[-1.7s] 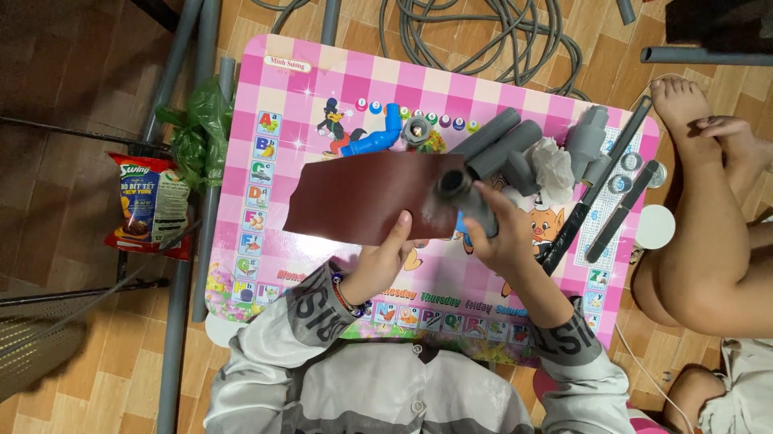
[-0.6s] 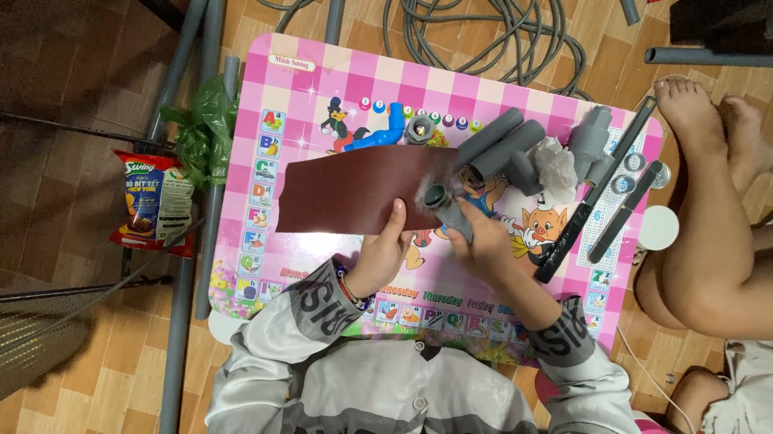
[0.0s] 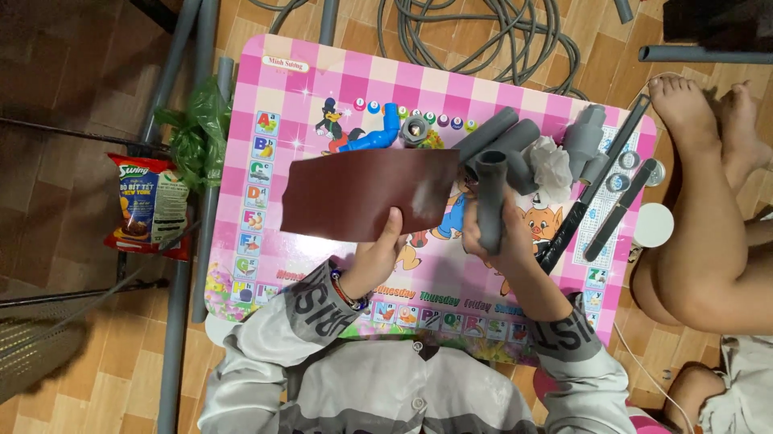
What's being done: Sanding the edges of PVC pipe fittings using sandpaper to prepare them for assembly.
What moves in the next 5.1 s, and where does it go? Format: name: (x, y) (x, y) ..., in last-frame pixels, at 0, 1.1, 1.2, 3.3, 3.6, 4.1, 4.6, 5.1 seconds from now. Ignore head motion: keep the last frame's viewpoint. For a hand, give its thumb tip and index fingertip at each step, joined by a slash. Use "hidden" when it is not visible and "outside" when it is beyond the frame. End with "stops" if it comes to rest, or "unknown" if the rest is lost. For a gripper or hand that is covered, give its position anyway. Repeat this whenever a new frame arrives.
reddish-brown sandpaper sheet: (370, 193) (405, 88) (392, 85) (389, 79) (457, 118) (450, 114) (448, 115) (440, 108)
short gray PVC pipe with flared end: (490, 200) (518, 190) (517, 189) (490, 193) (505, 203) (527, 194) (493, 193) (483, 192)
left hand: (393, 216)/(405, 197) (447, 123)/(440, 121) (453, 113)/(446, 111) (428, 186)/(430, 159) (462, 158)/(463, 133) (458, 166)/(473, 148) (454, 149)/(477, 146) (446, 146)/(471, 141)
right hand: (514, 194)/(483, 207) (545, 186)/(498, 183) (542, 183)/(498, 181) (473, 211)/(487, 183) (489, 213)/(504, 187) (503, 212)/(533, 185) (476, 217)/(489, 189) (478, 217)/(493, 187)

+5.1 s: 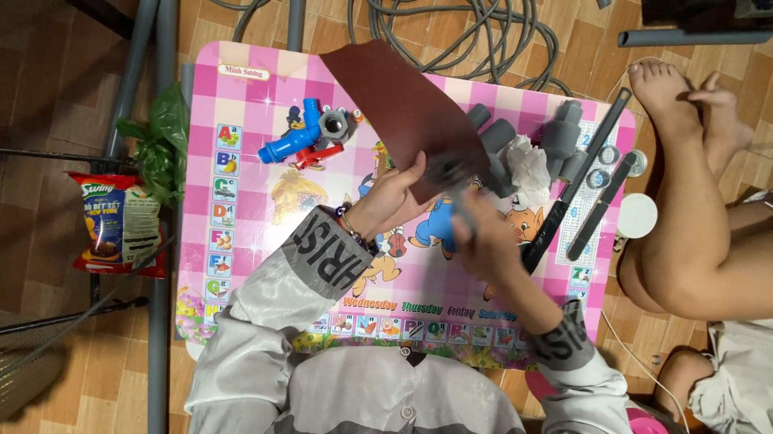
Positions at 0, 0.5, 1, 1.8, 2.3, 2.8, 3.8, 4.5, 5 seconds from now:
reddish-brown sandpaper sheet: (408, 115) (403, 112) (427, 132) (434, 125) (431, 120) (427, 119) (431, 127) (439, 127) (427, 123)
short gray PVC pipe with flared end: (460, 197) (478, 187) (547, 177) (468, 212) (451, 207) (448, 215) (505, 237) (492, 217) (462, 204)
left hand: (417, 153)/(443, 146) (421, 154)/(445, 144) (425, 160)/(448, 154) (429, 168)/(447, 154) (428, 159)/(452, 153) (433, 159)/(458, 150) (436, 170)/(456, 160) (441, 196)/(454, 164) (428, 156)/(450, 147)
right hand: (456, 222)/(469, 191) (460, 219)/(469, 190) (516, 204)/(538, 168) (469, 227)/(471, 212) (451, 216)/(449, 223) (458, 229)/(454, 215) (520, 223)/(501, 265) (523, 201)/(474, 210) (464, 220)/(467, 195)

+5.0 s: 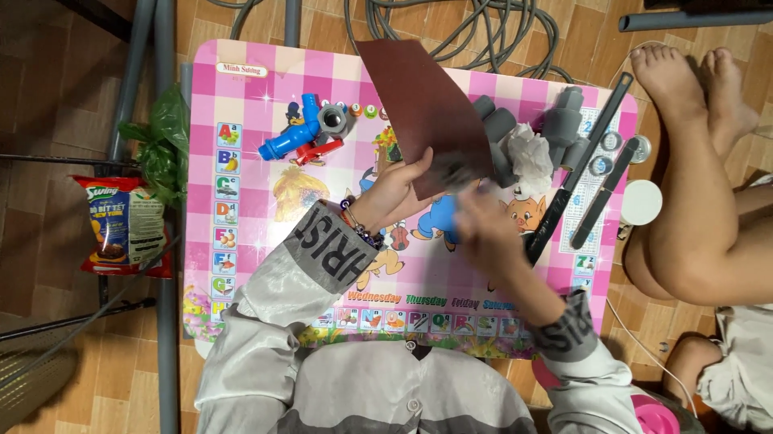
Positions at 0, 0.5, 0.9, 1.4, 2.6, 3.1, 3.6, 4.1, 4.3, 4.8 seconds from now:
reddish-brown sandpaper sheet: (426, 113) (420, 110) (412, 109) (405, 102) (421, 111) (442, 117) (454, 117) (436, 107) (455, 114) (459, 110)
short gray PVC pipe with flared end: (464, 195) (458, 193) (471, 187) (485, 173) (505, 202) (512, 196) (512, 195) (506, 190) (512, 194) (520, 196)
left hand: (429, 147)/(450, 137) (425, 145)/(450, 137) (428, 145)/(455, 137) (426, 144)/(455, 134) (446, 179)/(461, 152) (453, 190)/(462, 159) (463, 195)/(456, 202) (457, 182)/(457, 176) (461, 178)/(455, 168) (456, 175)/(439, 178)
right hand: (465, 211)/(469, 185) (462, 207)/(466, 180) (461, 209)/(467, 182) (467, 202)/(481, 176) (531, 194)/(505, 170) (532, 197)/(500, 178) (541, 187)/(513, 221) (526, 192)/(495, 165) (529, 200)/(505, 161) (538, 200)/(514, 167)

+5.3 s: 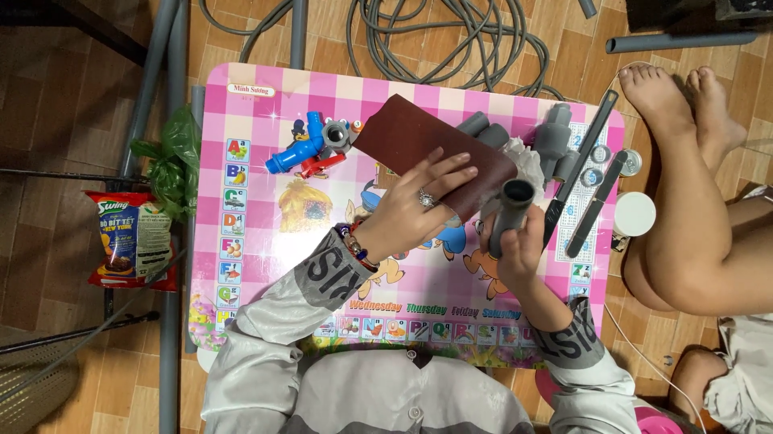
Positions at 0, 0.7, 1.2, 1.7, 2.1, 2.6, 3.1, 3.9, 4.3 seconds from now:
reddish-brown sandpaper sheet: (429, 148) (410, 147) (406, 148) (408, 147) (410, 144) (415, 144) (413, 144) (416, 141) (436, 146)
short gray PVC pipe with flared end: (510, 217) (490, 206) (488, 205) (487, 204) (482, 210) (482, 214) (482, 215) (484, 211) (546, 186)
left hand: (467, 200)/(455, 207) (461, 204)/(447, 200) (459, 203)/(445, 202) (457, 198)/(445, 200) (455, 201)/(442, 198) (459, 199)/(442, 202) (455, 209)/(438, 205) (456, 194)/(438, 196) (462, 201)/(452, 202)
right hand: (511, 230)/(508, 198) (486, 219)/(503, 193) (485, 222)/(495, 197) (482, 222)/(497, 199) (469, 227)/(485, 204) (461, 233)/(488, 209) (460, 228)/(490, 202) (467, 221)/(491, 199) (542, 197)/(548, 180)

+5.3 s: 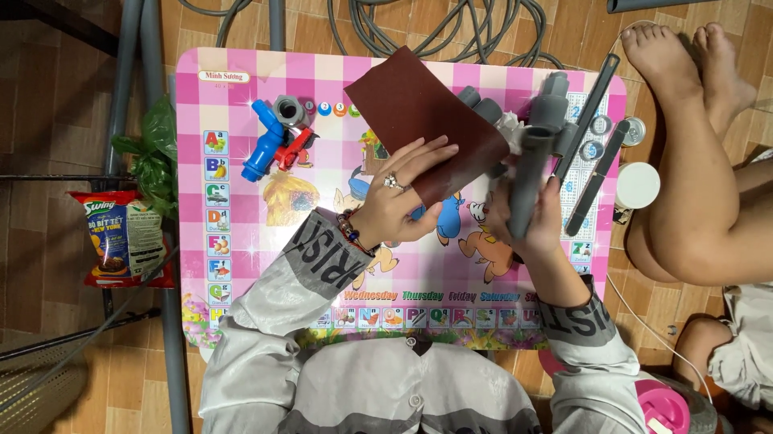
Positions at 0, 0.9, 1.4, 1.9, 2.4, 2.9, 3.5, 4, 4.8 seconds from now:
reddish-brown sandpaper sheet: (426, 123) (419, 129) (421, 104) (389, 97) (427, 108) (413, 108) (445, 116) (441, 124) (398, 108)
short gray PVC pipe with flared end: (529, 181) (476, 201) (522, 183) (499, 192) (468, 200) (477, 181) (529, 171) (537, 171) (470, 188)
left hand: (445, 199)/(455, 179) (453, 182)/(446, 192) (442, 163)/(428, 167) (393, 138)/(407, 130) (428, 171)/(455, 170) (427, 174)/(444, 179) (429, 176)/(451, 187) (457, 206)/(470, 199) (413, 161)/(433, 144)
right hand: (561, 178)/(511, 155) (470, 202)/(483, 184) (518, 190)/(528, 168) (504, 200)/(507, 171) (462, 200)/(485, 174) (468, 193)/(492, 164) (539, 174)/(531, 147) (518, 181)/(518, 193) (455, 202)/(459, 177)

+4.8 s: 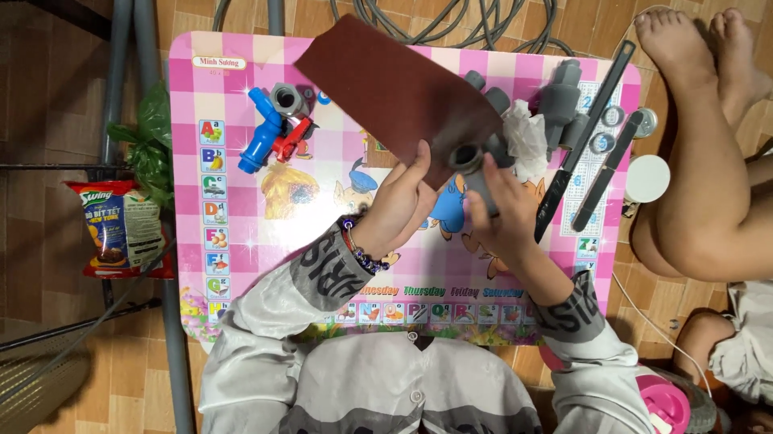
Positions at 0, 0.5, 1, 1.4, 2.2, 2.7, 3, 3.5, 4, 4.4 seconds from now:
reddish-brown sandpaper sheet: (403, 95) (393, 89) (396, 90) (395, 103) (406, 108) (418, 95) (418, 93) (429, 97) (428, 99) (436, 93)
short gray PVC pipe with flared end: (477, 181) (463, 190) (455, 199) (495, 163) (520, 198) (503, 195) (475, 197) (454, 198) (452, 195) (468, 189)
left hand: (418, 151)/(439, 133) (411, 155)/(428, 140) (416, 148)/(438, 142) (425, 157)/(443, 164) (431, 160)/(444, 180) (424, 151)/(445, 138) (432, 163)/(448, 149) (440, 195)/(442, 148) (440, 192)/(432, 140) (429, 161)/(436, 128)
right hand: (460, 194)/(466, 169) (456, 202)/(465, 168) (453, 209)/(457, 181) (485, 176)/(507, 138) (549, 177)/(492, 185) (508, 201)/(477, 169) (470, 205)/(458, 183) (438, 212)/(434, 202) (435, 213)/(438, 201) (472, 190)/(458, 183)

